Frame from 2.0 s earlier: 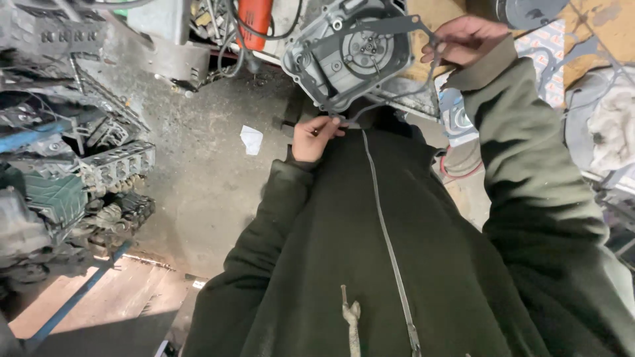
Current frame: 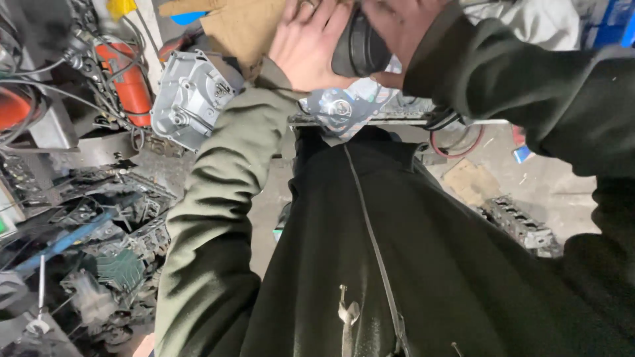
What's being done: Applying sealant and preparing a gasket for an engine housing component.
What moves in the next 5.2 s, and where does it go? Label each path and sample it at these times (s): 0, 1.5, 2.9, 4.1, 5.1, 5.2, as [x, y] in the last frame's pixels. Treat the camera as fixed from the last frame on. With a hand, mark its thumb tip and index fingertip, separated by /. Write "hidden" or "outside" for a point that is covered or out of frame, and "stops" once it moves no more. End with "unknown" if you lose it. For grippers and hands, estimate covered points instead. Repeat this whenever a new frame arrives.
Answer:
thin grey gasket: [347, 104] [347, 104] [347, 104] [341, 96] [238, 176] [233, 174]
black jar of yellow grease: [349, 45] [355, 85] [338, 22] [287, 19] stops
round black jar lid: [369, 42] [507, 54] stops
left hand: [355, 79]/outside [344, 124]/[341, 40] [339, 65]/outside [327, 93]/[321, 89] [232, 187]/[222, 183] [221, 189]/[211, 185]
right hand: [373, 75]/[373, 5] [399, 131]/[395, 73] [338, 75]/[347, 21] [364, 114]/[369, 84] [272, 158]/[266, 146] [271, 154]/[267, 141]

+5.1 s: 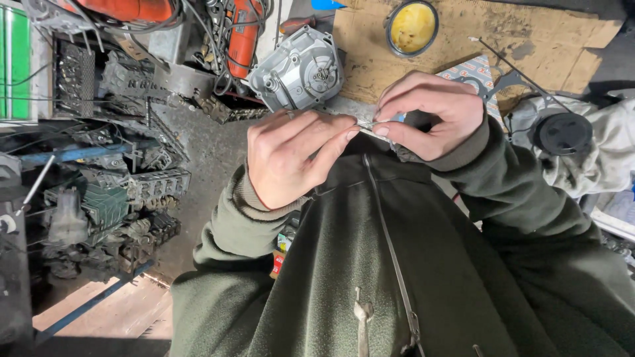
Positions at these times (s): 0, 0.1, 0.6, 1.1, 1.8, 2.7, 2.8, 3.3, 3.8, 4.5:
thin grey gasket: [363, 125] [361, 121] [358, 120] [327, 122] [361, 117] [362, 118] [361, 118] [354, 113] [355, 118] [359, 115]
left hand: [352, 132]/[347, 125] [346, 129]/[342, 122] [341, 126]/[337, 121] [322, 127]/[319, 123] [350, 125]/[344, 117] [353, 129]/[349, 124] [348, 128]/[344, 123] [338, 129]/[332, 121] [347, 138]/[341, 115] [347, 127]/[345, 112]
right hand: [378, 128]/[383, 114] [378, 125]/[385, 110] [373, 123]/[379, 113] [424, 66]/[436, 15] [395, 133]/[399, 106] [366, 125]/[371, 111] [366, 129]/[373, 114] [366, 118]/[377, 107] [359, 122]/[365, 110] [365, 118]/[377, 106]

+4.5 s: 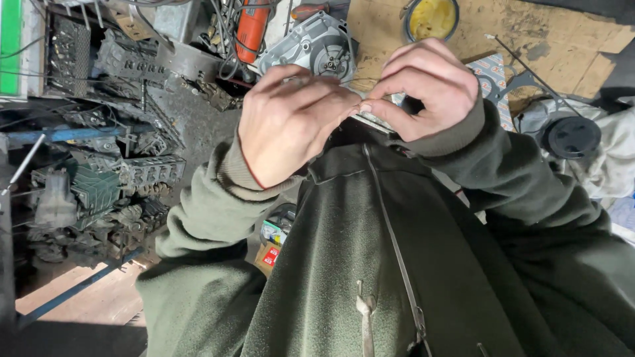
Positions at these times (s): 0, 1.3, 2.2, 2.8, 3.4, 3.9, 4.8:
thin grey gasket: [360, 102] [353, 110] [341, 100] [335, 92] [310, 94] [332, 84] [326, 94]
left hand: [348, 112]/[347, 96] [337, 119]/[337, 107] [305, 108]/[299, 105] [310, 107]/[309, 98] [301, 103]/[298, 90] [286, 93]/[282, 90] [274, 95]/[271, 86]
right hand: [366, 105]/[379, 93] [358, 120]/[364, 102] [376, 95]/[386, 90] [355, 92]/[360, 83] [311, 96]/[317, 80] [380, 78]/[400, 52] [366, 106]/[379, 6]

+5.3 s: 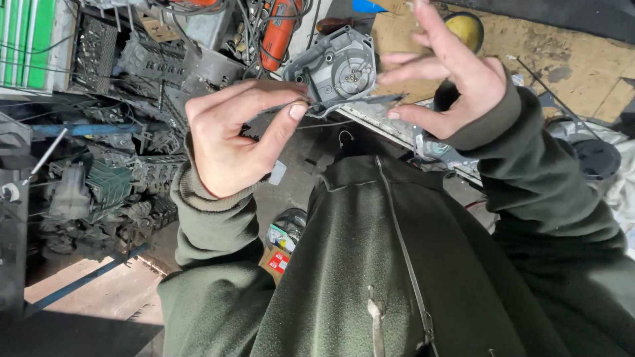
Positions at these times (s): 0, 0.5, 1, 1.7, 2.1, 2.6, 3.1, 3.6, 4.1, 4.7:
thin grey gasket: [347, 102] [334, 108] [322, 95] [366, 92] [367, 80] [374, 87] [364, 96] [359, 93] [369, 87] [380, 88]
left hand: [298, 103]/[295, 95] [326, 113]/[324, 101] [266, 109]/[257, 89] [355, 99]/[349, 89] [333, 89]/[331, 84] [365, 97]/[356, 87] [338, 103]/[332, 96] [320, 104]/[316, 98] [352, 98]/[352, 85] [367, 97]/[368, 84]
right hand: [392, 115]/outside [348, 111]/[349, 35] [384, 96]/[414, 6] [365, 93]/[369, 15] [393, 85]/[419, 3] [377, 89]/[384, 20] [374, 105]/[369, 20] [388, 91]/[386, 28] [396, 83]/[397, 28] [392, 91]/[392, 25]

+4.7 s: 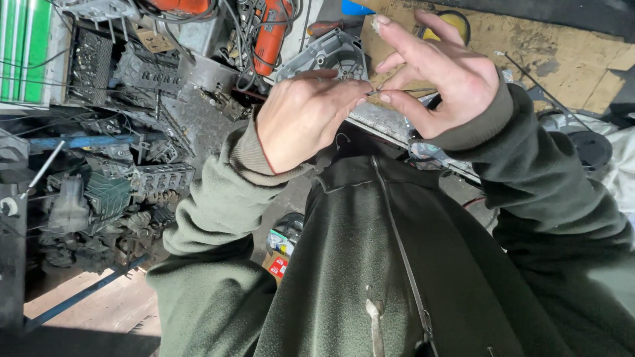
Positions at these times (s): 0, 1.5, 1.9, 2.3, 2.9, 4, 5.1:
thin grey gasket: [375, 92] [358, 73] [349, 80] [348, 80] [331, 76] [388, 73] [335, 45]
left hand: [362, 100]/[364, 88] [307, 84]/[310, 76] [321, 85]/[319, 79] [327, 95]/[332, 82] [278, 86]/[272, 76] [369, 96]/[372, 75] [257, 42]/[259, 31]
right hand: [387, 94]/[385, 31] [408, 75]/[412, 76] [376, 81]/[375, 72] [380, 85]/[367, 72] [387, 73]/[390, 68] [403, 74]/[413, 64] [405, 66]/[415, 59]

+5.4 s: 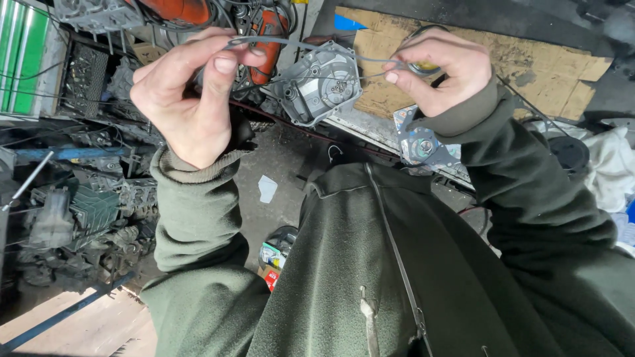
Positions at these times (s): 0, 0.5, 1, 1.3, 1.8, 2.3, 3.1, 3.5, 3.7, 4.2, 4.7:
thin grey gasket: [317, 50] [302, 52] [311, 44] [365, 64] [370, 71] [373, 73] [361, 79] [356, 84] [367, 72] [375, 89] [360, 88]
left hand: [234, 52]/[237, 38] [208, 66]/[215, 51] [235, 87]/[200, 34] [354, 75]/[361, 42] [353, 71]/[352, 68] [355, 79]/[358, 68] [334, 84]/[327, 78] [344, 86]/[345, 76] [349, 85]/[354, 69] [351, 93]/[345, 86] [315, 92]/[314, 85]
right hand: [395, 73]/[399, 67] [381, 79]/[379, 64] [386, 66]/[389, 38] [385, 67]/[396, 60] [384, 84]/[388, 76] [385, 73]/[405, 62] [426, 73]/[439, 36] [365, 78]/[358, 60] [395, 64]/[387, 60] [392, 89]/[412, 76] [418, 80]/[412, 78]

